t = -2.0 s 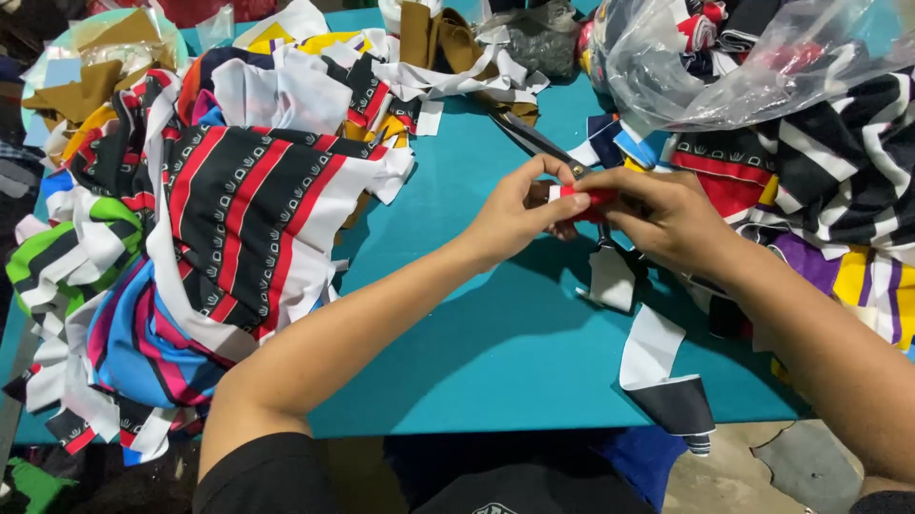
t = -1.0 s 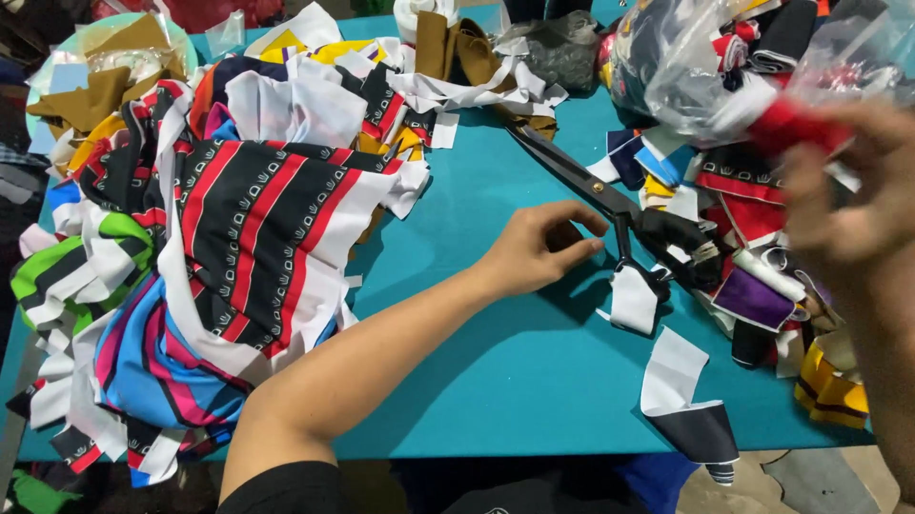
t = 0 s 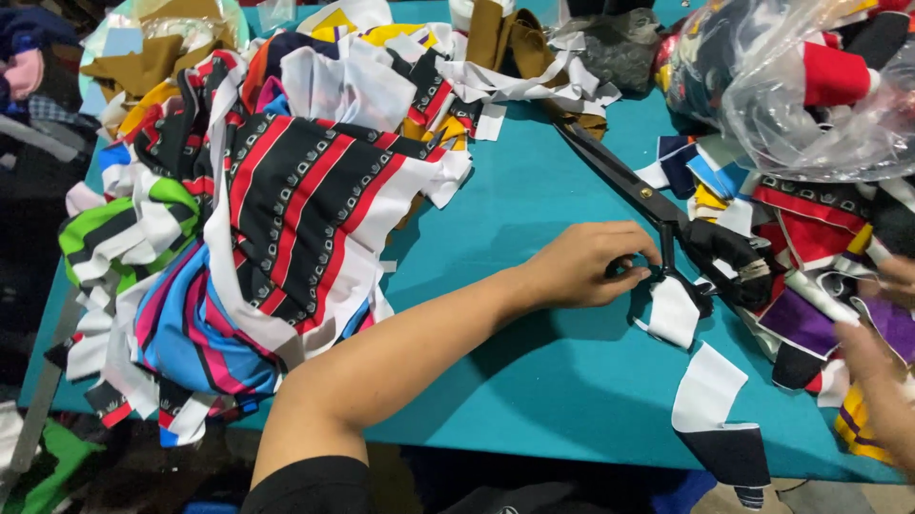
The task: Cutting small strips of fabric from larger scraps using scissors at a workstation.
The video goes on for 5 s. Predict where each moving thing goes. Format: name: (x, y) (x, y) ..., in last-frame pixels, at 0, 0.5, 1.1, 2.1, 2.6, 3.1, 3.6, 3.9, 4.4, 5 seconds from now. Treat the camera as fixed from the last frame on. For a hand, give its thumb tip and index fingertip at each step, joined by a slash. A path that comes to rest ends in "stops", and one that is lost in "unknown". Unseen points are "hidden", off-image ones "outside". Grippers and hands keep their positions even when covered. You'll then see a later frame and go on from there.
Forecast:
black and white fabric strip: (715, 425) (715, 425) (715, 425) (715, 425) (715, 425) (806, 388) (772, 420) (760, 411) (762, 394) (731, 319)
small white fabric scrap: (672, 311) (672, 311) (672, 311) (672, 311) (672, 311) (680, 326) (671, 340) (675, 343) (690, 312) (663, 318)
left hand: (643, 274)/(655, 267) (637, 280)/(649, 277) (641, 289)/(651, 288) (644, 288)/(651, 289) (646, 299)/(662, 284) (660, 307)/(669, 307) (633, 353)/(643, 350) (635, 366)/(637, 365) (668, 277)/(689, 284) (601, 293)/(604, 240)
right hand: (837, 320)/(887, 264) (734, 346)/(749, 336) (677, 437)/(659, 431) (403, 436)/(410, 424) (688, 419)/(705, 367) (827, 287)/(826, 277) (678, 336)/(655, 294) (704, 295)/(688, 280) (707, 330)/(720, 296) (691, 274)/(690, 261)

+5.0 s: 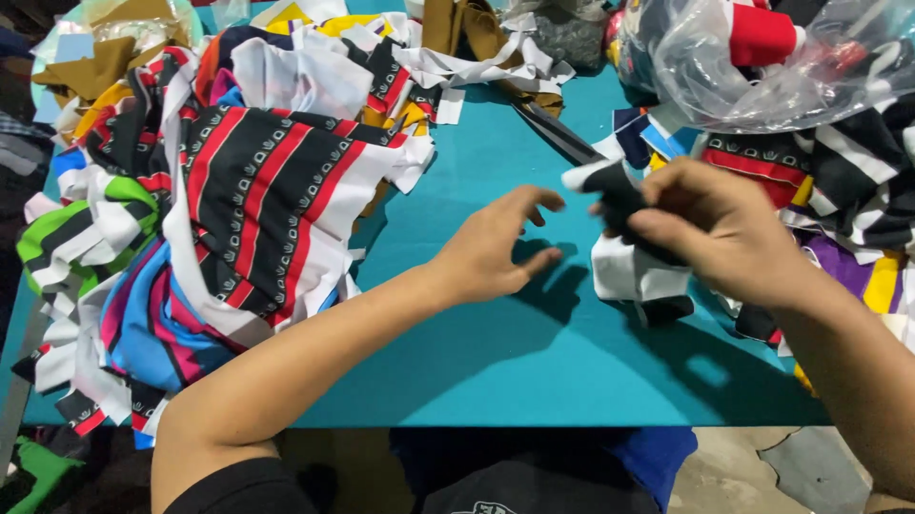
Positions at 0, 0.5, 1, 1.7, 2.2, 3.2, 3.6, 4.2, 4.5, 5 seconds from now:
black and white fabric strip: (632, 228) (543, 241) (552, 249) (539, 250) (526, 241) (545, 210) (561, 248) (539, 249) (535, 224) (544, 240)
left hand: (561, 257)/(561, 206) (497, 208)/(505, 208) (513, 225)/(519, 220) (485, 195)/(490, 198) (460, 174)/(468, 177) (501, 220)/(482, 241) (555, 276)/(530, 219) (543, 269)/(541, 257) (545, 265)/(532, 255) (536, 251)/(531, 248)
right hand: (637, 226)/(636, 215) (558, 275)/(555, 250) (570, 275)/(566, 225) (565, 275)/(549, 263) (570, 287)/(551, 282) (605, 210)/(610, 211) (606, 221)/(575, 205) (592, 235)/(576, 180) (556, 263)/(546, 248) (565, 249)/(555, 236)

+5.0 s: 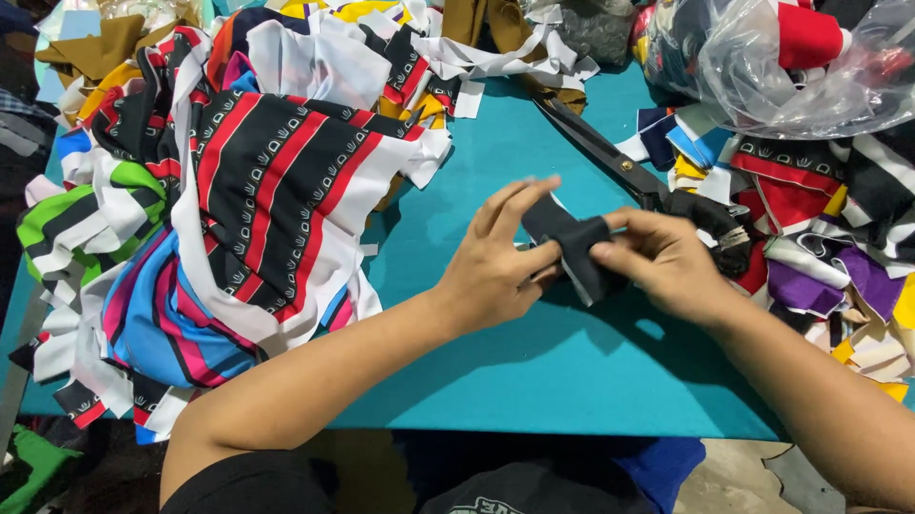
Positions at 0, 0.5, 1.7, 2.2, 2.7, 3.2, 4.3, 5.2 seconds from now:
black and white fabric strip: (576, 246) (573, 265) (614, 244) (594, 251) (569, 260) (580, 246) (566, 245) (581, 254)
left hand: (558, 254)/(554, 251) (542, 262)/(569, 271) (571, 275)/(603, 257) (583, 255)/(603, 192) (450, 46)/(467, 54) (583, 211)/(584, 201) (554, 208)/(554, 205) (575, 214)/(590, 202)
right hand: (588, 253)/(578, 240) (587, 271)/(577, 273) (642, 193)/(627, 234) (598, 231)/(594, 237) (593, 237)/(578, 233) (595, 251)/(595, 209) (657, 221)/(640, 146) (575, 279)/(559, 275)

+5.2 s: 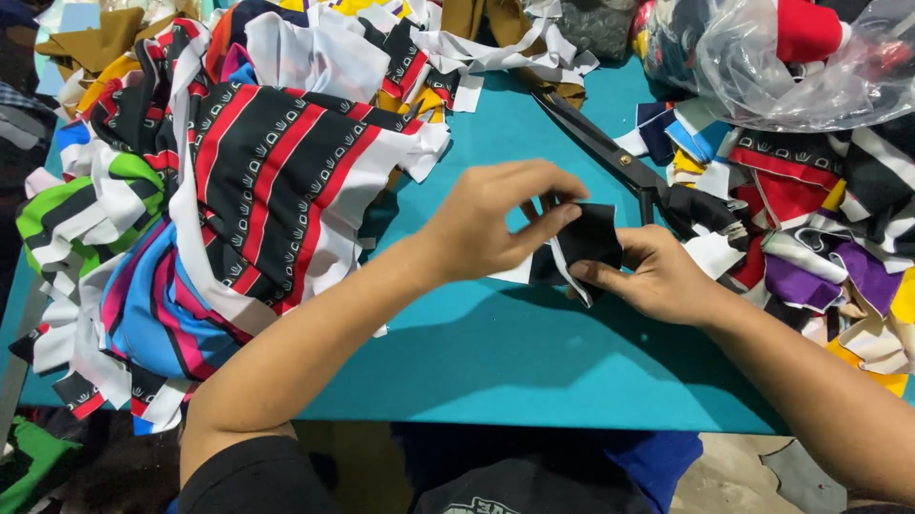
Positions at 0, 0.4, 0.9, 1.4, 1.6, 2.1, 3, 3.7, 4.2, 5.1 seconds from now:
black and white fabric strip: (579, 246) (584, 257) (594, 261) (552, 204) (529, 235) (568, 260) (492, 300) stops
left hand: (574, 205)/(588, 193) outside (614, 231)/(608, 198) (475, 121)/(477, 97) (418, 183)/(432, 159) (546, 263)/(570, 232) (562, 243)/(581, 228) (579, 240)/(590, 234) (589, 238)/(575, 242) (577, 237)/(584, 200)
right hand: (573, 272)/(558, 267) (588, 263)/(568, 243) (595, 259)/(589, 263) (588, 266)/(580, 265) (601, 252)/(592, 253) (605, 261)/(585, 264) (606, 228)/(599, 217) (619, 203)/(607, 195) (594, 218)/(578, 215) (597, 219)/(581, 217)

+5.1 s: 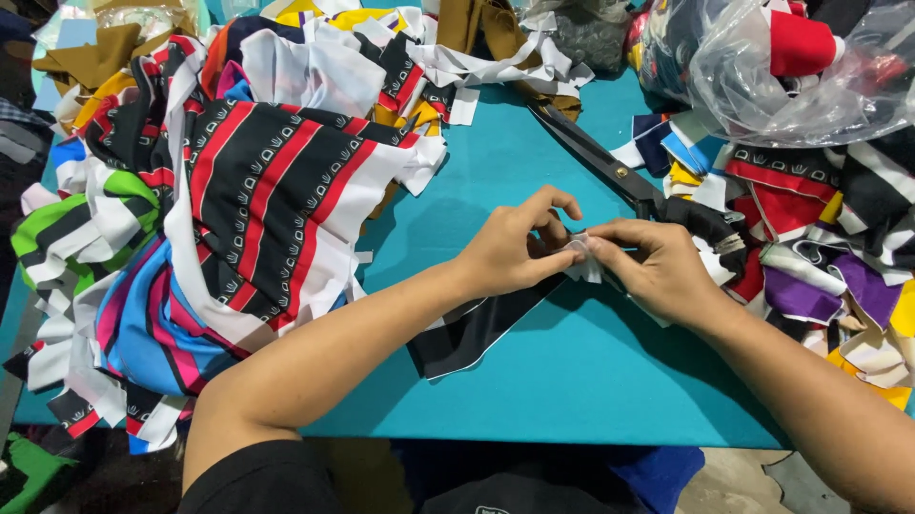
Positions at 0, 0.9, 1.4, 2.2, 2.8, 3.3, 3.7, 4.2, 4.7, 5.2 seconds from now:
black and white fabric strip: (489, 320) (496, 309) (594, 235) (565, 205) (567, 228) (569, 234) (578, 240) (582, 241) (583, 246) (561, 253)
left hand: (572, 254)/(579, 217) (575, 246)/(579, 221) (522, 267)/(479, 272) (462, 231)/(442, 203) (459, 249)/(470, 222) (457, 254)/(462, 235) (461, 268)/(481, 262) (462, 292)/(475, 296) (460, 302)/(468, 305) (472, 296)/(482, 291)
right hand: (593, 235)/(577, 233) (616, 220)/(609, 219) (702, 170)/(701, 169) (696, 174)/(690, 174) (688, 189)/(683, 175) (692, 202)/(681, 177) (700, 202)/(697, 179) (707, 187)/(705, 184) (703, 184)/(704, 179) (639, 194)/(631, 188)

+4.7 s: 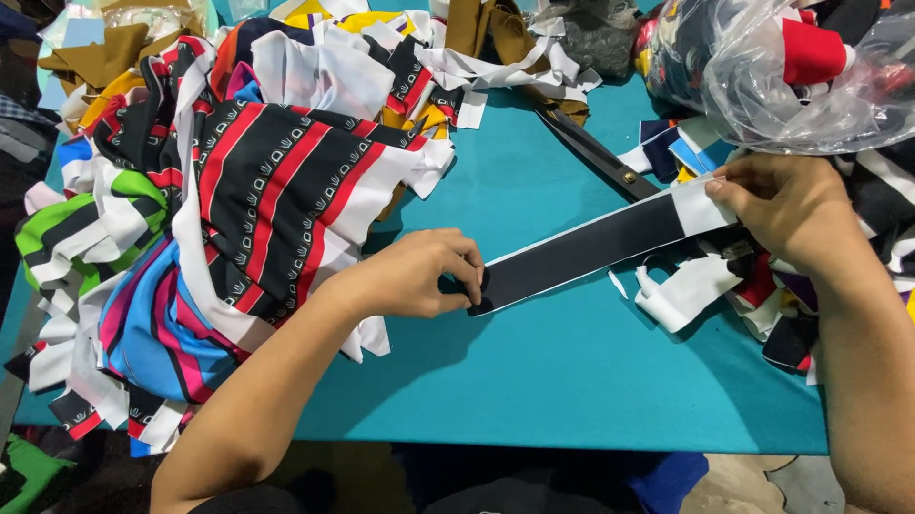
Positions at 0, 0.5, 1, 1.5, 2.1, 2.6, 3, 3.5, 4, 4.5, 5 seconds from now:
black and white fabric strip: (592, 250) (571, 257) (493, 291) (530, 273) (531, 274) (531, 274) (548, 264) (523, 286) stops
left hand: (468, 305)/(476, 308) (481, 299)/(490, 294) (465, 262)/(482, 253) (475, 293)/(490, 289) (479, 303)/(483, 303) (487, 304)/(482, 305) (494, 310)/(496, 307) (504, 285)/(495, 274) (489, 295)/(507, 287) (507, 285)/(502, 281) (515, 290)/(517, 299)
right hand: (712, 189)/(713, 184) (650, 199)/(641, 193) (494, 263)/(485, 264) (590, 249)/(594, 234) (581, 263)/(590, 255) (584, 251)/(581, 248) (597, 230)/(595, 222) (545, 277)/(538, 268) (541, 274)/(540, 263) (541, 278)/(542, 269) (544, 269)/(544, 260)

